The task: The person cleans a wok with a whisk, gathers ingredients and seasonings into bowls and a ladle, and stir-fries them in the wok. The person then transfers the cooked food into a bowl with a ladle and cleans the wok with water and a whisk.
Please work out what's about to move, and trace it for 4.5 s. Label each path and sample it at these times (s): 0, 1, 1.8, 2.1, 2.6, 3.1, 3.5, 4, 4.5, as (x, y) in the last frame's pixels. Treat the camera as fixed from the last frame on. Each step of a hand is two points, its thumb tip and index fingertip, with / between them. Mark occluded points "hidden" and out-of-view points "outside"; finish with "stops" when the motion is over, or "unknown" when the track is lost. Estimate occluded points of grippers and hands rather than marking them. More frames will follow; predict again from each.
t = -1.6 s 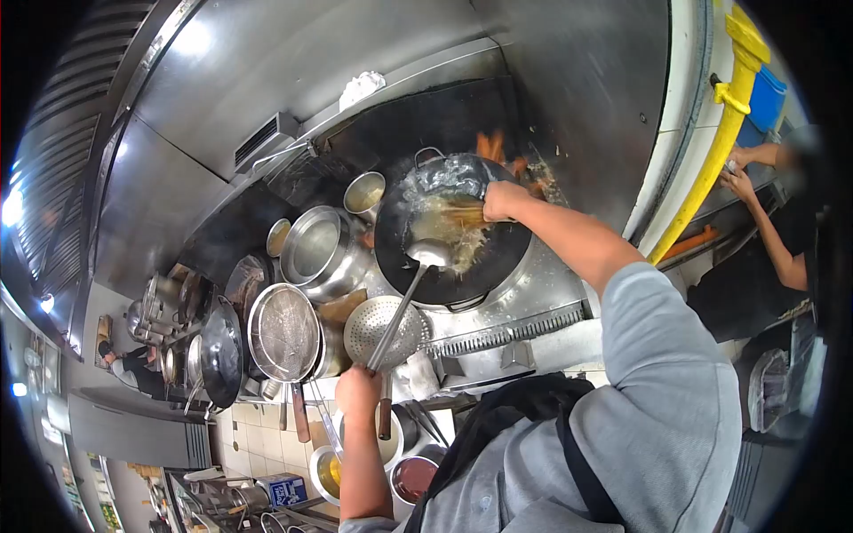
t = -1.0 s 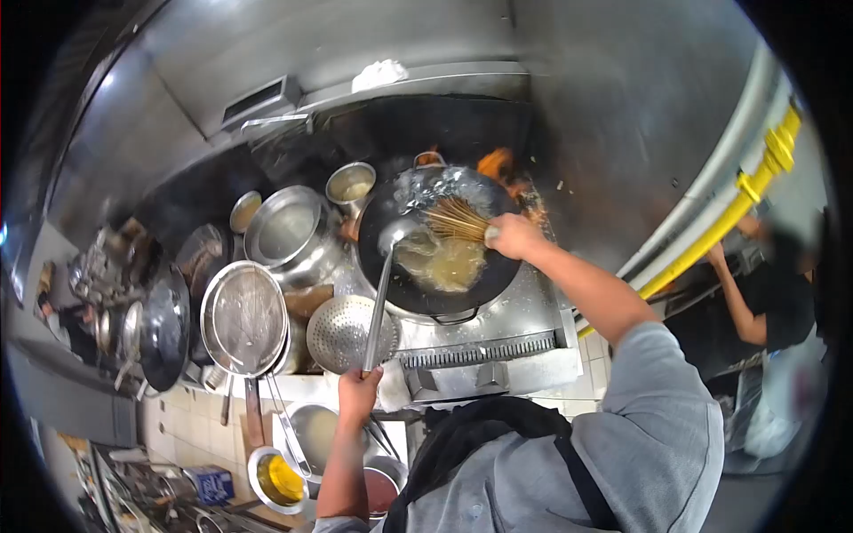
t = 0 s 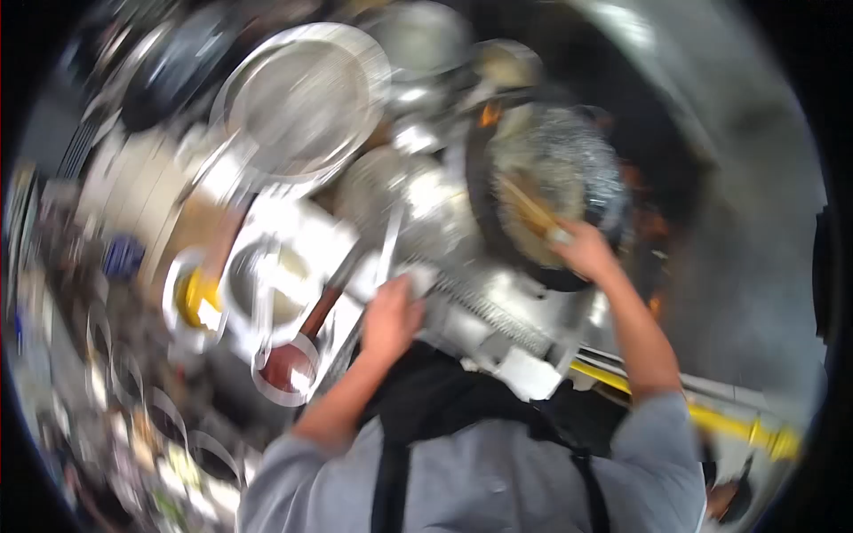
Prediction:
black wok: (549, 189) (549, 189) (548, 191) (549, 188) (552, 197) (548, 207) (540, 211) (551, 219) (581, 217)
bamboo wok whisk: (542, 220) (544, 223) (576, 167) (604, 258) (550, 251) (556, 300) (669, 269) (627, 267) (610, 298)
white cloth: (416, 282) (463, 307) (507, 284) (524, 288) (515, 289) (480, 275) (459, 273) (465, 275) (507, 246)
left hand: (414, 306)/(400, 276) (469, 286)/(478, 289) (521, 275)/(525, 279) (539, 279)/(540, 282) (532, 282)/(531, 284) (502, 268)/(500, 267) (483, 273)/(478, 272) (482, 282)/(475, 277) (513, 279)/(512, 254)
right hand: (561, 246)/(565, 222) (563, 250)/(569, 224) (581, 206)/(582, 200) (614, 274)/(615, 264) (576, 274)/(568, 242) (585, 332)/(581, 304) (667, 296)/(675, 277) (628, 293)/(633, 280) (609, 324)/(617, 311)

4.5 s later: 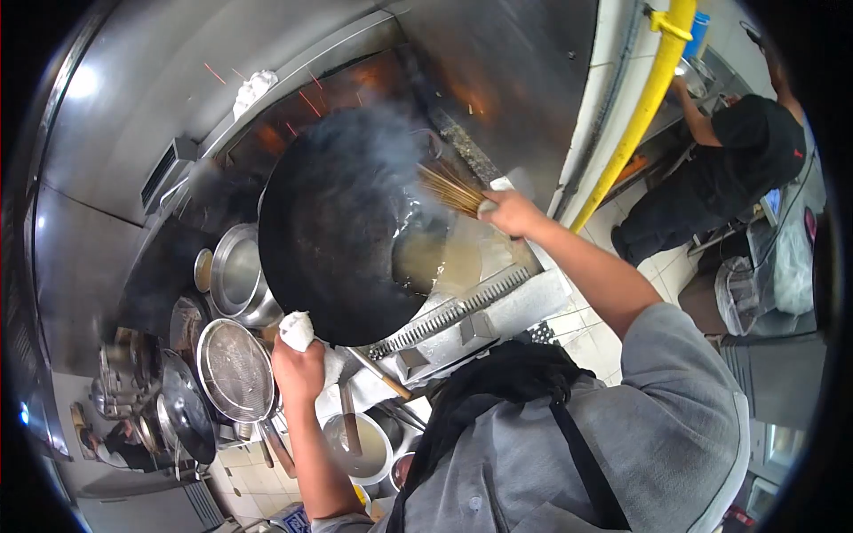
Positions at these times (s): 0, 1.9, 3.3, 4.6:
bamboo wok whisk: (467, 199) (504, 255) stops
long-handled steel ladle: (363, 360) (363, 360) (340, 257) (253, 279)
white cloth: (300, 333) (397, 367) (379, 387) (379, 387)
left hand: (313, 344)/(305, 333) (342, 412)/(339, 398) (395, 420)/(390, 411) (410, 440)/(400, 427)
right hand: (483, 215)/(484, 195) (379, 360)/(378, 352) (386, 237)/(379, 251) (280, 254)/(278, 270)

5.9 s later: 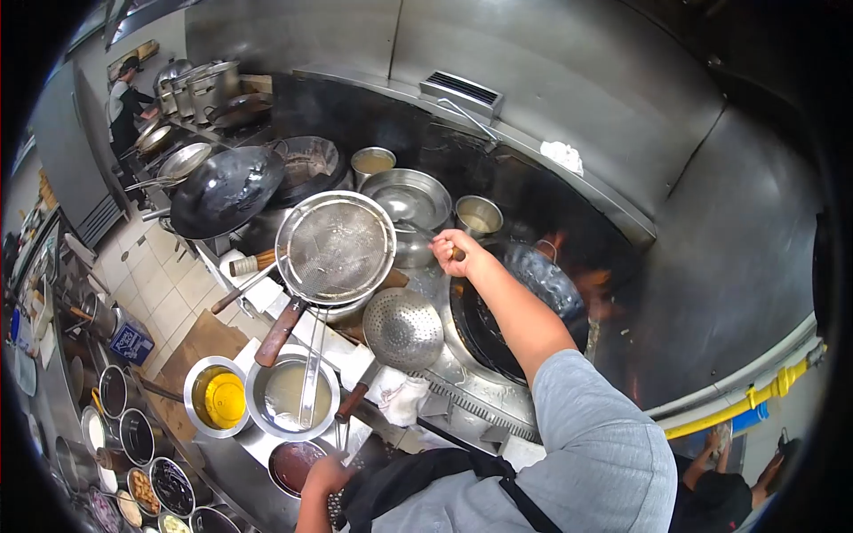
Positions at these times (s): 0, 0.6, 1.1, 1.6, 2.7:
long-handled steel ladle: (429, 244) (582, 325) (592, 323) (451, 221) (596, 387)
left hand: (356, 468)/(345, 455) (411, 459)/(408, 437) (537, 386)/(539, 361) (508, 410)/(505, 366) outside
right hand: (433, 236)/(438, 239) (602, 351)/(578, 352) (588, 383)/(588, 370) (464, 254)/(465, 254) (597, 394)/(601, 399)

